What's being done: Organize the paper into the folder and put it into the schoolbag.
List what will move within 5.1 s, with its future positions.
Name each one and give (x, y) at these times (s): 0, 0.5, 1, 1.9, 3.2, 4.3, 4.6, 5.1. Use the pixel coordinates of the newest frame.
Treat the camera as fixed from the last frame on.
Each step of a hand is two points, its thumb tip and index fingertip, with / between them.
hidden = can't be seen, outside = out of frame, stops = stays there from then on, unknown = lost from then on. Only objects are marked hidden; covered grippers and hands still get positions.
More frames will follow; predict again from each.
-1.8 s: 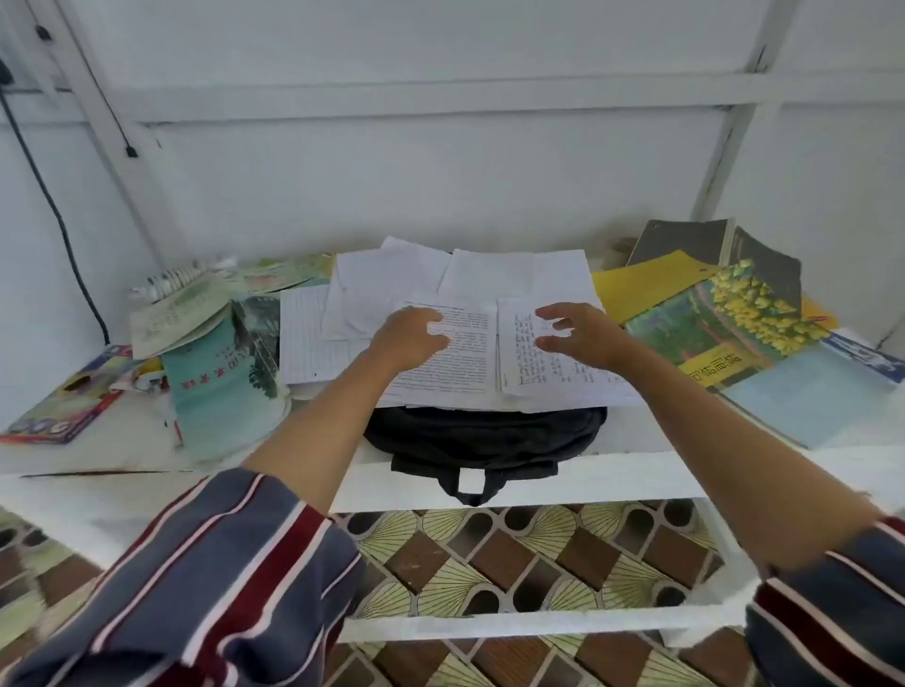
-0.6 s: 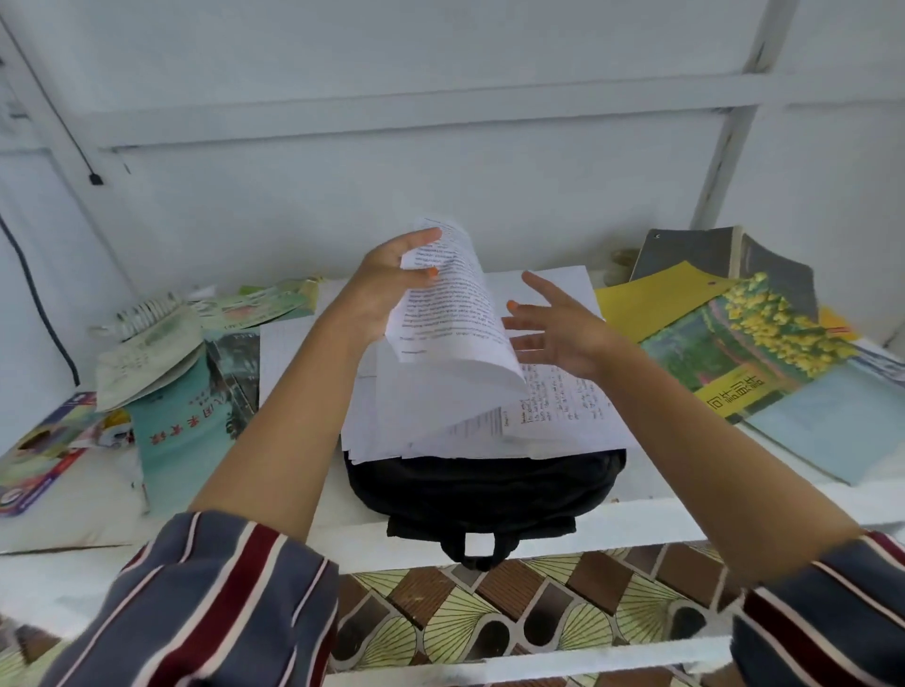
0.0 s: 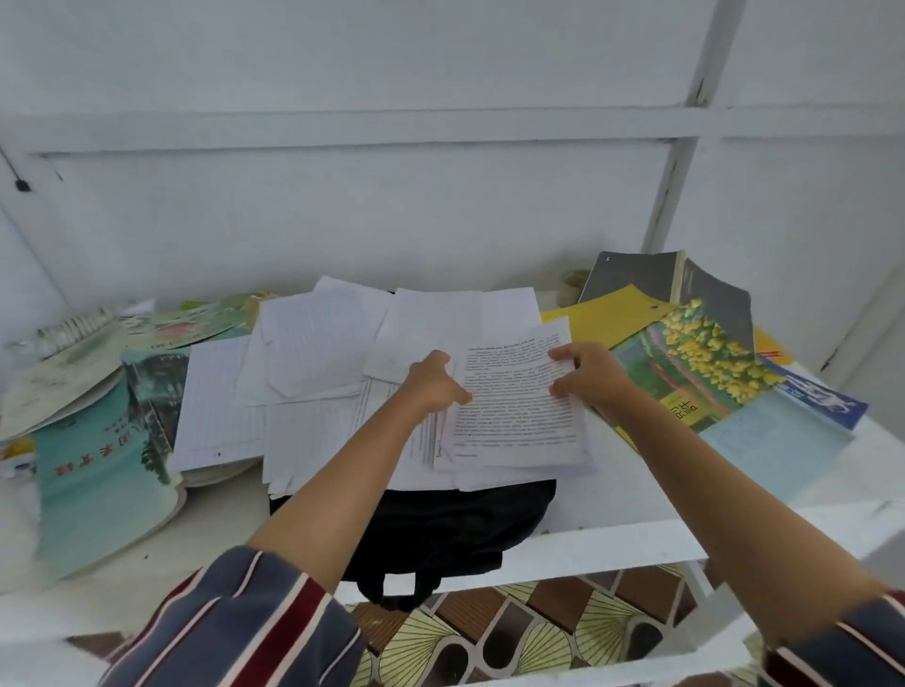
stack of white paper sheets: (515, 399) (528, 414) (567, 401) (585, 374) (476, 368) (436, 283) (411, 321) (311, 343)
left hand: (476, 396)/(448, 357) (497, 412)/(485, 382) (522, 396)/(493, 371) (421, 325)/(401, 329) (457, 345)/(435, 346) (413, 318)/(374, 267) (390, 347)/(346, 282) (281, 355)/(276, 313)
right hand: (550, 395)/(548, 359) (554, 415)/(542, 373) (585, 382)/(559, 350) (583, 327)/(551, 329) (497, 365)/(499, 316) (466, 298)/(468, 236) (441, 341)/(425, 303) (345, 332)/(333, 315)

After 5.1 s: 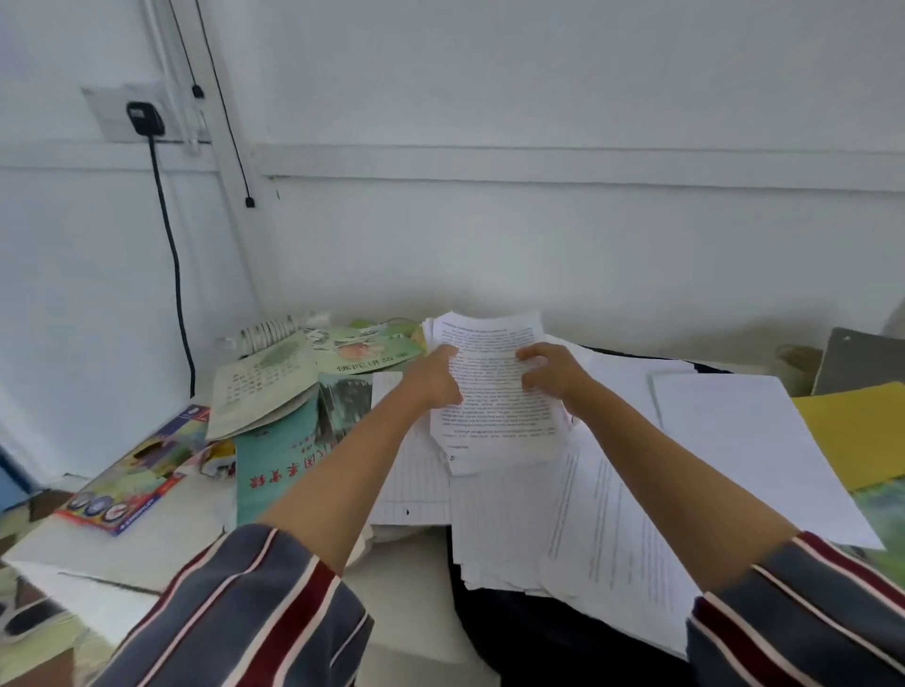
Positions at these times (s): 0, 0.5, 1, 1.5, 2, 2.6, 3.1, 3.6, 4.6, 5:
stack of white paper sheets: (492, 391) (500, 396) (517, 346) (744, 427) (749, 453) (688, 448) (643, 521) (659, 496) (528, 498) (477, 412)
left hand: (461, 399)/(457, 352) (469, 396)/(464, 348) (481, 333)/(490, 291) (706, 422)/(681, 368) (715, 437)/(689, 386) (649, 423)/(601, 353) (593, 496)/(563, 422) (616, 486)/(609, 410) (494, 489)/(483, 422) (433, 415)/(436, 357)
right hand: (528, 385)/(513, 362) (529, 392)/(525, 359) (555, 343)/(553, 298) (789, 413)/(773, 373) (801, 453)/(780, 412) (757, 436)/(734, 388) (684, 510)/(696, 471) (710, 495)/(704, 438) (561, 475)/(574, 434) (523, 403)/(534, 354)

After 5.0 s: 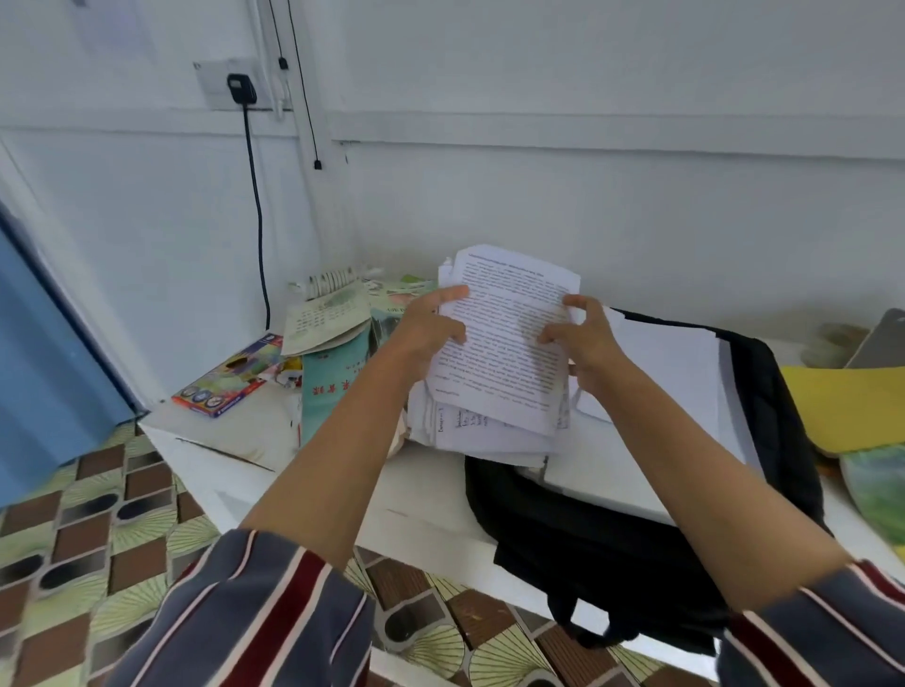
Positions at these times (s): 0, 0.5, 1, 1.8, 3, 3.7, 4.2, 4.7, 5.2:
stack of white paper sheets: (501, 347) (484, 376) (485, 381) (485, 382) (557, 336) (656, 347) (659, 382) (672, 336) (699, 278)
left hand: (462, 343)/(470, 297) (445, 355)/(445, 329) (451, 350)/(447, 328) (460, 346)/(456, 331) (528, 320)/(541, 296) (613, 337)/(620, 293) (635, 374)/(615, 334) (647, 334)/(595, 268) (641, 299)/(659, 233)
right hand: (542, 342)/(558, 303) (511, 358)/(533, 326) (511, 357)/(536, 332) (508, 359)/(530, 321) (578, 338)/(584, 313) (689, 350)/(707, 305) (689, 374)/(714, 337) (701, 335)/(709, 288) (713, 305)/(716, 266)

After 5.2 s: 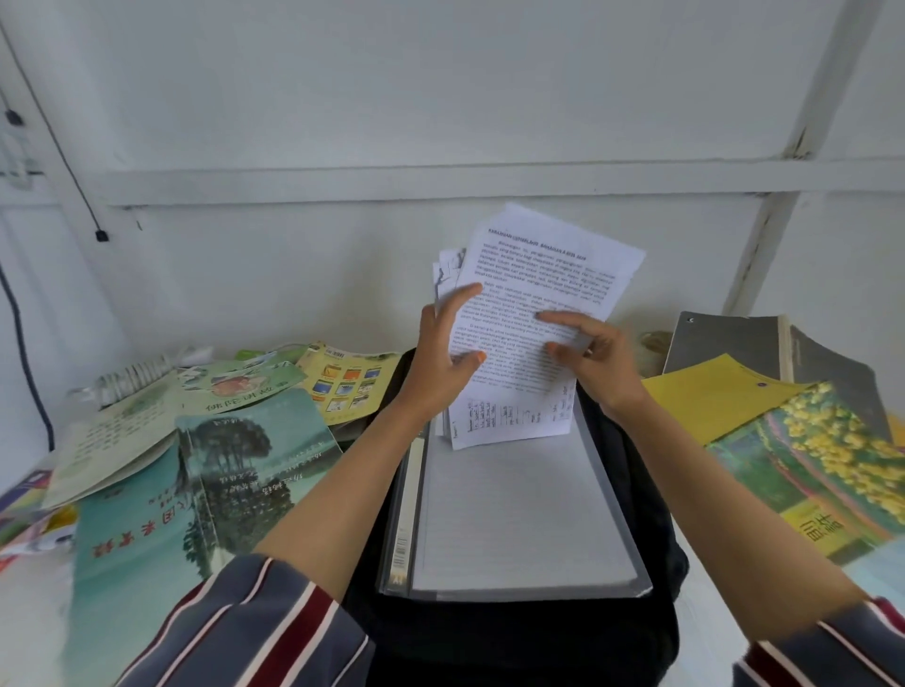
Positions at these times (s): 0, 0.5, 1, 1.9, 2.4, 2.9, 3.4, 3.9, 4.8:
stack of white paper sheets: (526, 326) (518, 348) (515, 353) (514, 359) (608, 443) (743, 401) (615, 401) (434, 433) (454, 461)
translucent plastic folder: (512, 479) (512, 479) (512, 479) (512, 479) (512, 479) (512, 479) (462, 464) (378, 472) (379, 472)
left hand: (480, 354)/(480, 287) (479, 412)/(478, 332) (472, 377)/(487, 352) (468, 410)/(491, 363) (562, 441)/(571, 392) (621, 488)/(581, 433) (343, 334)/(361, 328) (179, 434)/(217, 417) (350, 475)/(346, 421)
right hand: (545, 349)/(538, 312) (540, 368)/(535, 334) (536, 371)/(531, 334) (536, 384)/(531, 349) (637, 424)/(626, 384) (784, 389)/(773, 341) (649, 385)/(634, 342) (460, 419)/(453, 375) (476, 456)/(467, 414)

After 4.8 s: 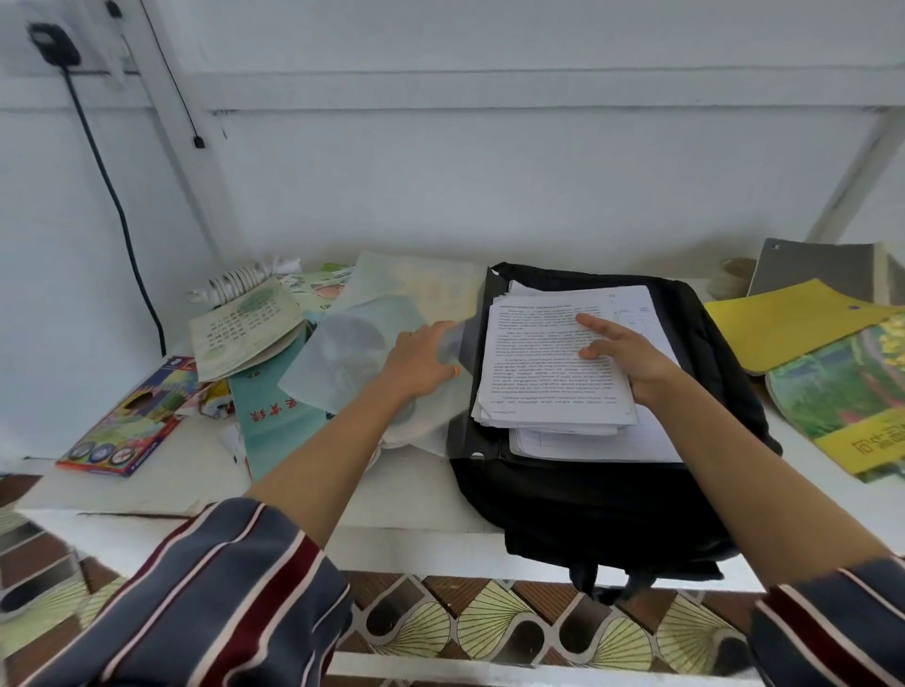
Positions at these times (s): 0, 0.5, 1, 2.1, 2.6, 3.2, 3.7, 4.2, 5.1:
stack of white paper sheets: (554, 361) (552, 336) (501, 345) (471, 337) (446, 352) (403, 345) (395, 347) (391, 337) (395, 325)
translucent plastic folder: (484, 368) (482, 367) (496, 369) (496, 369) (505, 371) (500, 367) stops
left hand: (458, 370)/(450, 323) (447, 336)/(454, 347) (458, 330)/(455, 338) (470, 324)/(453, 332) (347, 311)/(325, 290) (344, 312)/(319, 293) (340, 324)/(327, 294) (341, 331)/(326, 297) (356, 328)/(339, 266)
right hand: (578, 356)/(568, 320) (578, 330)/(575, 291) (525, 341)/(522, 304) (490, 329)/(489, 290) (504, 339)/(504, 325) (460, 336)/(463, 323) (458, 350)/(469, 326) (455, 346)/(471, 313) (447, 324)/(467, 294)

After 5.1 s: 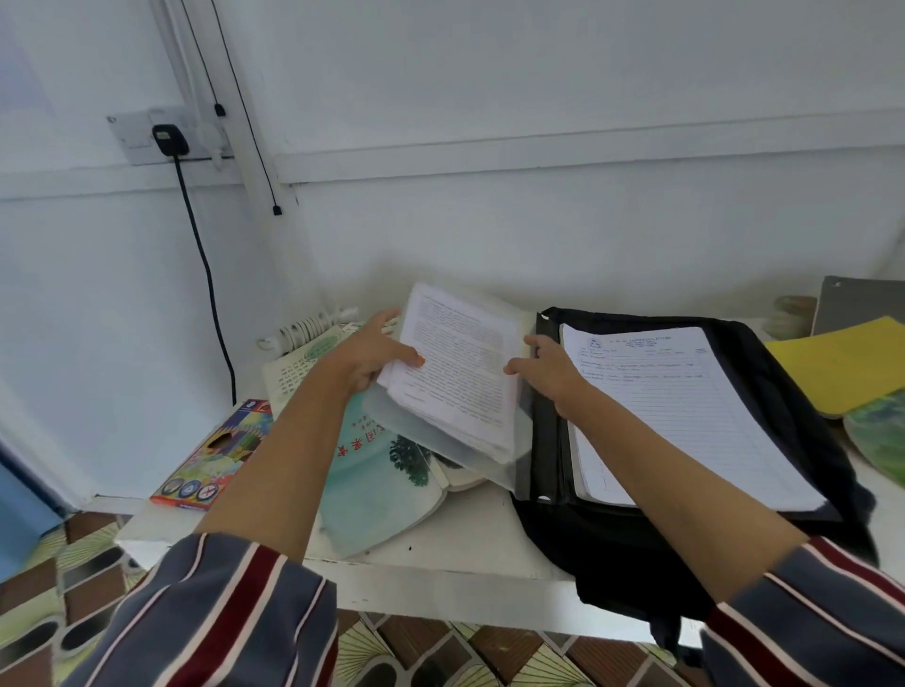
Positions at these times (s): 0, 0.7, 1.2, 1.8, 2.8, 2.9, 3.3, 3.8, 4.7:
stack of white paper sheets: (455, 368) (714, 393) (675, 415) (675, 415) (683, 420) (686, 419) (683, 412) (705, 420) (853, 430)
translucent plastic folder: (559, 408) (684, 413) (669, 420) (659, 421) (663, 425) (666, 426) (666, 421) (690, 431) (809, 439)
left hand: (422, 372)/(404, 315) (728, 294)/(686, 285) (609, 408)/(582, 380) (615, 410)/(574, 373) (611, 415)/(590, 379) (611, 414)/(593, 379) (601, 409)/(597, 369) (617, 412)/(620, 375) (704, 392)/(691, 363)
right hand: (505, 367)/(522, 338) (723, 306)/(702, 331) (721, 431)/(739, 407) (710, 420)/(734, 396) (732, 418)/(731, 380) (730, 417)/(729, 378) (728, 408)/(729, 363) (749, 420)/(725, 374) outside

